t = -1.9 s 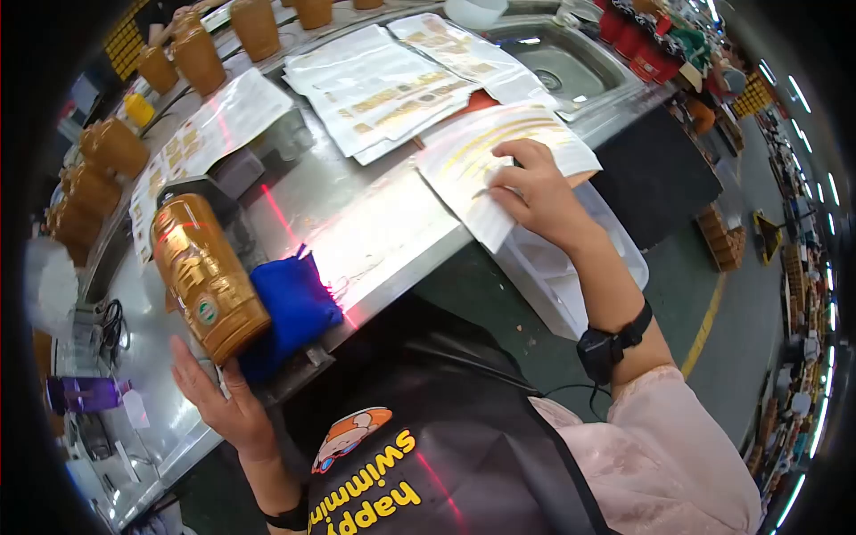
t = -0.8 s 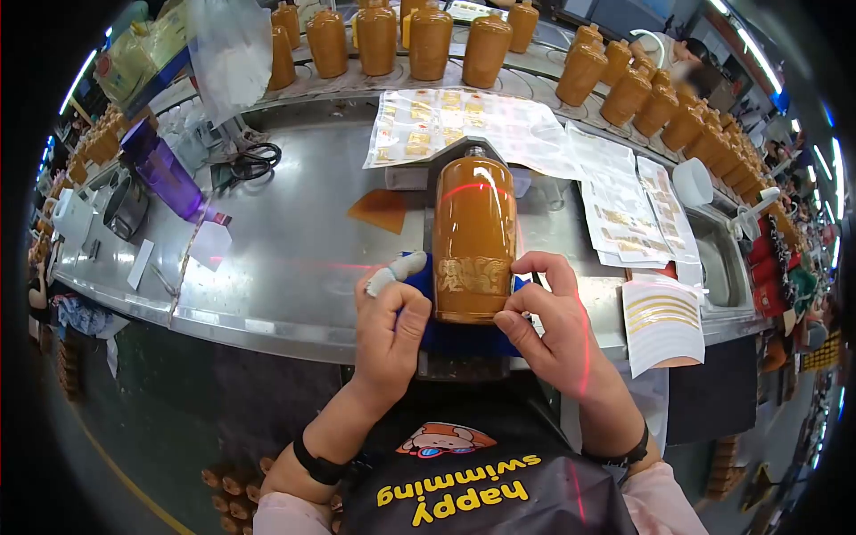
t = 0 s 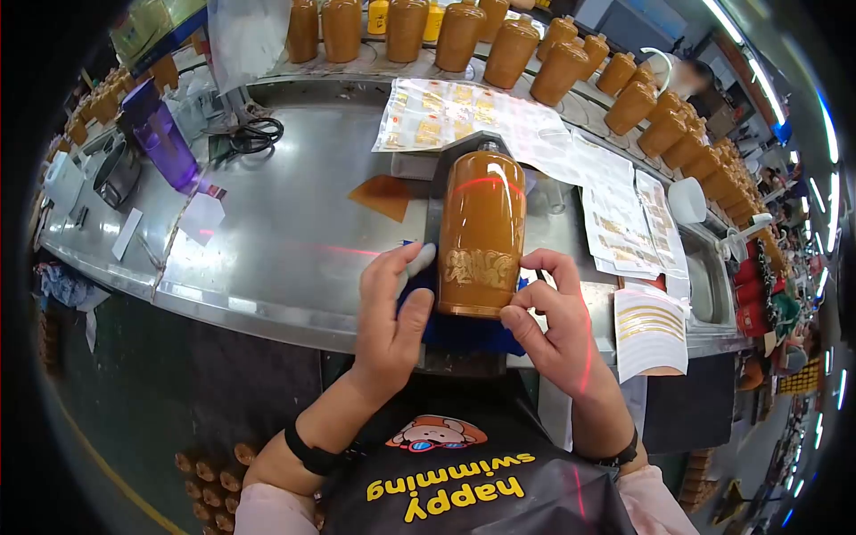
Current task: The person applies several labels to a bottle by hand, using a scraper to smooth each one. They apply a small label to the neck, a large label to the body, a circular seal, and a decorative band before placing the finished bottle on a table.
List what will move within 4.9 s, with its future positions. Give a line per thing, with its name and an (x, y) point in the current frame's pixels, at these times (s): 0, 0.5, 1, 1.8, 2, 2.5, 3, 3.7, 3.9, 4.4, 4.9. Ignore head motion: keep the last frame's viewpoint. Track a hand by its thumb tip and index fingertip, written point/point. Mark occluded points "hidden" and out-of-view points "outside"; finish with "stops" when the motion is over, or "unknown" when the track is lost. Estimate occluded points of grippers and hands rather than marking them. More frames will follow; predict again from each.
gold decorative band: (473, 310) (479, 311) (481, 310) (474, 310) (489, 312) (503, 313) stops
left hand: (432, 297)/(417, 252) (458, 298)/(427, 246) (463, 297)/(432, 244) (432, 331)/(434, 326) (449, 340)/(457, 340) (460, 346)/(475, 346) (465, 342)/(478, 342) (464, 338)/(480, 339) (456, 337)/(473, 338) (448, 337)/(462, 339) (453, 342)/(465, 341)
right hand: (503, 316)/(515, 313) (503, 314)/(517, 312) (504, 314)/(519, 313) (499, 314)/(518, 312) (505, 312)/(520, 312) (522, 325)/(534, 318) (534, 326)/(541, 323) (541, 320)/(547, 328) (548, 332)/(557, 331) stops

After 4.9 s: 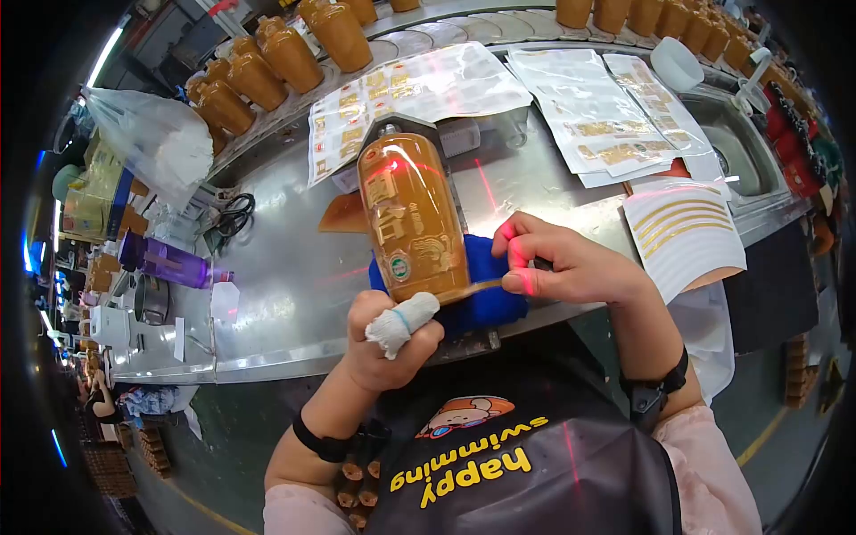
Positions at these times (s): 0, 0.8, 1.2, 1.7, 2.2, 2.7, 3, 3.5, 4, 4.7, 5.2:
gold decorative band: (467, 290) (479, 286) (462, 291) (458, 293) (471, 287) (448, 295) (448, 296) (447, 297) (435, 301) (420, 303) (419, 303)
dark green scraper: (540, 263) (537, 264) (533, 264) hidden hidden hidden hidden hidden hidden (484, 279) (484, 278)
left hand: (426, 334)/(432, 332) (439, 324)/(462, 327) (421, 335)/(432, 335) (423, 334)/(436, 329) (446, 325)/(467, 322) (422, 334)/(434, 326) (443, 325)/(471, 314) (427, 298)/(402, 252) (388, 291)/(378, 254) (403, 297)/(372, 253) (398, 296)/(371, 251)
right hand: (508, 291)/(531, 284) (503, 290)/(516, 281) (501, 289)/(508, 277) (493, 292)/(503, 280) (489, 288)/(502, 278) (481, 293)/(501, 285) (491, 288)/(507, 280) (471, 308)/(488, 287) (472, 305)/(484, 285) (468, 303)/(426, 305) (471, 304)/(428, 304)

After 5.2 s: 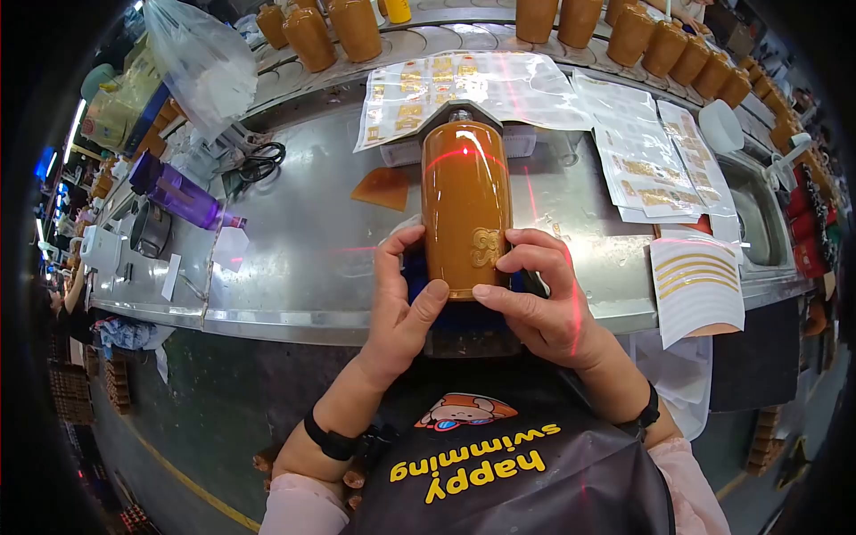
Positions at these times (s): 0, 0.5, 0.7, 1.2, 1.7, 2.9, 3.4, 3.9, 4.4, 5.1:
gold decorative band: (461, 293) (482, 292) (470, 293) (472, 293) (476, 292) (470, 293) (468, 293) (462, 293) stops
left hand: (444, 282)/(420, 229) (473, 288)/(420, 223) (475, 306)/(424, 224) (449, 284)/(427, 221) (462, 287)/(428, 215) unknown
right hand: (508, 305)/(477, 296) (515, 299)/(497, 278) (519, 305)/(496, 282) (524, 308)/(487, 294) stops

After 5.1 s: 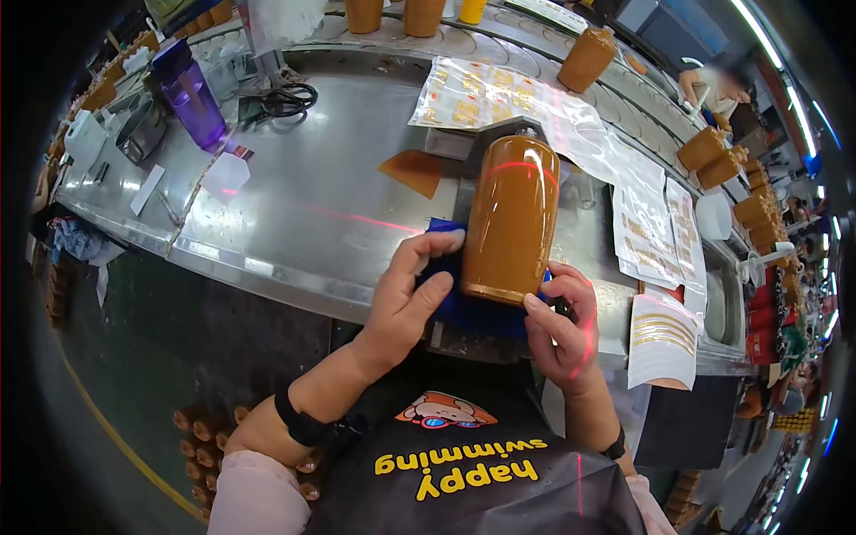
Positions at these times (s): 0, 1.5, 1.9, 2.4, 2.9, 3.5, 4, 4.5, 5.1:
brown ceramic bottle: (512, 218) (531, 221) (539, 223) (523, 221) (523, 219) (538, 225) (495, 218) (490, 222) (519, 216)
gold decorative band: (494, 293) (506, 297) (521, 300) (495, 293) (496, 293) (513, 299) (479, 304) (479, 309) (508, 302)
dark green scraper: (562, 309) (544, 304) (549, 308) (546, 308) (551, 310) hidden hidden hidden hidden
small gold label: hidden hidden hidden hidden hidden (729, 290) (700, 272) (693, 224) (663, 187)
left hand: (451, 282)/(453, 242) (503, 299)/(507, 224) (516, 299)/(534, 226) (500, 302)/(497, 225) (480, 301)/(471, 237) (504, 307)/(531, 261) (469, 288)/(472, 226) (487, 297)/(459, 218) (505, 300)/(487, 195)
right hand: (533, 315)/(521, 302) (548, 293)/(553, 280) (552, 294)/(555, 282) (552, 298)/(556, 285) (555, 300)/(558, 288) (659, 306)/(664, 280) (703, 275)/(703, 274) (692, 225)/(694, 229) (668, 183)/(674, 186)

